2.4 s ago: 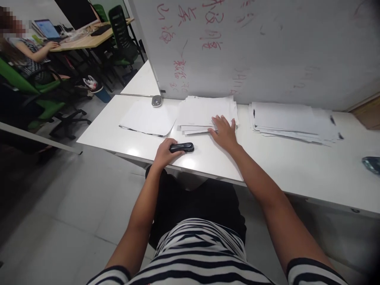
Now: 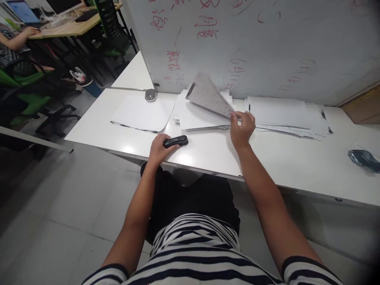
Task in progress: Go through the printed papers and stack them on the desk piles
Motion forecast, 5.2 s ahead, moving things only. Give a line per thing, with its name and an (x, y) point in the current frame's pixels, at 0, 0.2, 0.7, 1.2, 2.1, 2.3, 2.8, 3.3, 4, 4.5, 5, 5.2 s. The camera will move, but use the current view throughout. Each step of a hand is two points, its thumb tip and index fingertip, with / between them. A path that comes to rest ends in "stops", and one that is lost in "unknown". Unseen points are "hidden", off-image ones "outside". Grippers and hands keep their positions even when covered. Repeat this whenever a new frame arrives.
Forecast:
plain white paper sheets: (210, 97) (205, 111) (205, 110) (206, 109) (204, 97) (201, 101) (220, 133) (215, 139) (213, 138) (210, 143) (209, 142) (198, 125)
left hand: (177, 146)/(171, 141) (176, 145)/(170, 141) (177, 146)/(170, 141) (177, 145)/(170, 141) (193, 110)/(189, 105) (191, 113)/(188, 112) (201, 135)/(203, 119) (204, 139)/(195, 128) (204, 141)/(197, 129) (199, 140)/(198, 137) (197, 142)/(196, 138) (189, 135)/(191, 130)
right hand: (233, 113)/(231, 115) (213, 124)/(211, 125) (217, 123)/(213, 122) (213, 123)/(216, 119) (236, 119)/(231, 126) (228, 119)/(227, 129) (228, 132)/(232, 113) (234, 136)/(247, 118) (219, 146)/(228, 139) (219, 148)/(230, 139) (214, 154)/(224, 141) (219, 158)/(229, 144)

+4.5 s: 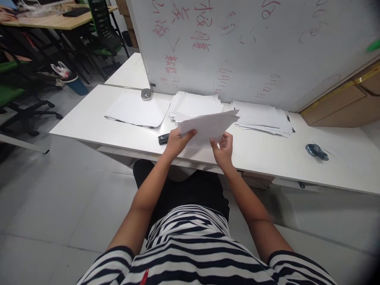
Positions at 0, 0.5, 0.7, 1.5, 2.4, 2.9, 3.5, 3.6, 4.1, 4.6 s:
black stapler: (166, 139) (166, 139) (166, 139) (175, 142) (169, 143) (168, 143) (167, 141) (167, 140) (168, 137) (173, 139)
plain white paper sheets: (205, 133) (204, 133) (195, 118) (216, 158) (199, 158) (199, 157) (196, 155) (196, 154) (196, 153) (198, 151)
left hand: (196, 129)/(195, 129) (194, 132)/(192, 130) (188, 125)/(188, 122) (181, 143)/(178, 138) (196, 131)/(193, 122) (195, 134)/(197, 124) (195, 132)/(194, 125) (195, 132)/(194, 126) (197, 134)/(197, 130) (193, 122)/(193, 119)
right hand: (212, 138)/(220, 132) (207, 145)/(216, 135) (213, 147)/(220, 136) (225, 166)/(225, 169) (209, 162)/(209, 165) (208, 161)/(208, 165) (207, 160)/(207, 159) (208, 161)/(207, 159) (208, 161)/(207, 160) (212, 161)/(212, 157)

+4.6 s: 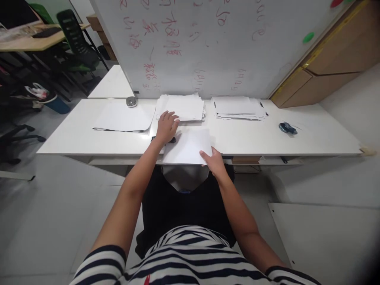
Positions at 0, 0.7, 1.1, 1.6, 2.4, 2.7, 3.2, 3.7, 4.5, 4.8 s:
plain white paper sheets: (188, 146) (233, 141) (236, 104) (234, 107) stops
paper sheets with dark photo print: hidden hidden (182, 107) (182, 107) (188, 106) (187, 105) (193, 103) (191, 105) (199, 89) (198, 108)
left hand: (179, 121)/(180, 119) (171, 143)/(168, 139) (172, 142)/(168, 137) (172, 142)/(168, 138) (175, 140)/(167, 135) (175, 139)/(166, 136) (175, 140)/(166, 137) (175, 139)/(166, 136) (173, 138)/(165, 133) (167, 137)/(170, 126)
right hand: (201, 151)/(202, 149) (242, 146)/(245, 147) (244, 105)/(247, 105) (192, 116)/(193, 110) (192, 115)/(190, 116) (190, 118)/(189, 116) (201, 110)/(196, 111) (196, 116)/(193, 113) (213, 105)/(210, 105) (221, 126)/(215, 128)

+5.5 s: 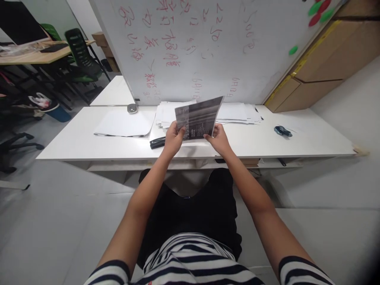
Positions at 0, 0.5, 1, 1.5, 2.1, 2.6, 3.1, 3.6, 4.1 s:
paper sheets with dark photo print: (198, 120) (195, 134) (194, 128) (210, 153) (184, 154) (184, 156) (184, 156) (197, 149) (215, 147)
left hand: (186, 126)/(185, 123) (187, 132)/(181, 123) (186, 135)/(184, 133) (167, 144)/(163, 141) (166, 144)/(164, 137) (174, 131)/(170, 132) (171, 126)/(169, 132) (170, 147)/(164, 142) (170, 146)/(163, 142)
right hand: (204, 134)/(212, 127) (208, 128)/(209, 125) (203, 153)/(206, 143) (224, 156)/(224, 155) (197, 152)/(195, 153) (197, 154)/(195, 155) (196, 157)/(194, 156) (210, 148)/(209, 149) (227, 147)/(228, 146)

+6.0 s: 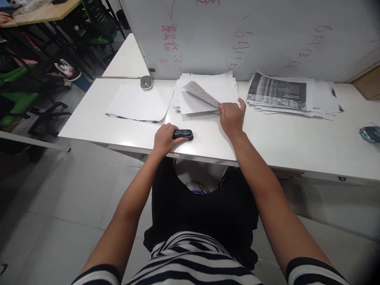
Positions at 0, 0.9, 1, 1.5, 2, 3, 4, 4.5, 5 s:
black stapler: (181, 135) (173, 136) (173, 136) (173, 136) (173, 136) (179, 134) stops
paper sheets with handwriting: (202, 97) (244, 126) (233, 132) (225, 132) (225, 121) (229, 158) (200, 155) (200, 155) (203, 151)
left hand: (185, 138)/(177, 132) (224, 134)/(222, 121) (223, 135)/(219, 125) (216, 133)/(213, 124) (211, 134)/(208, 120) (183, 141)/(180, 133) (181, 143)/(181, 135) (188, 131)/(185, 130) (196, 123)/(193, 118)
right hand: (221, 104)/(216, 106) (243, 141)/(242, 137) (237, 140)/(235, 138) (228, 146)/(230, 143) (242, 161)/(243, 145) (248, 163)/(245, 163) (212, 155)/(212, 151) (212, 156)/(213, 152) (218, 150)/(217, 148)

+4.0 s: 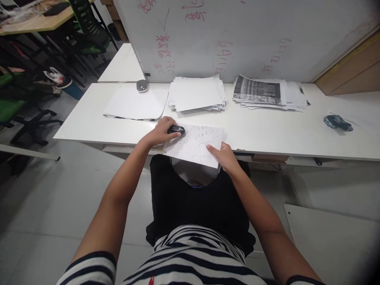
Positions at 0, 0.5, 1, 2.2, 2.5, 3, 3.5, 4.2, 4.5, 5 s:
paper sheets with handwriting: (197, 145) (197, 146) (199, 143) (248, 127) (246, 126) (247, 128) (267, 92) (256, 95) stops
left hand: (179, 136)/(179, 129) (185, 124)/(181, 124) (191, 119)/(188, 114) (177, 133)/(172, 127) stops
right hand: (207, 145)/(207, 143) (207, 146)/(208, 144) (212, 140)/(211, 140) (272, 134)/(270, 138) (267, 135)/(265, 137) (266, 136)/(263, 135) (289, 88)/(299, 82) (207, 99)/(206, 100) (204, 100)/(203, 101) (200, 101)/(204, 96)

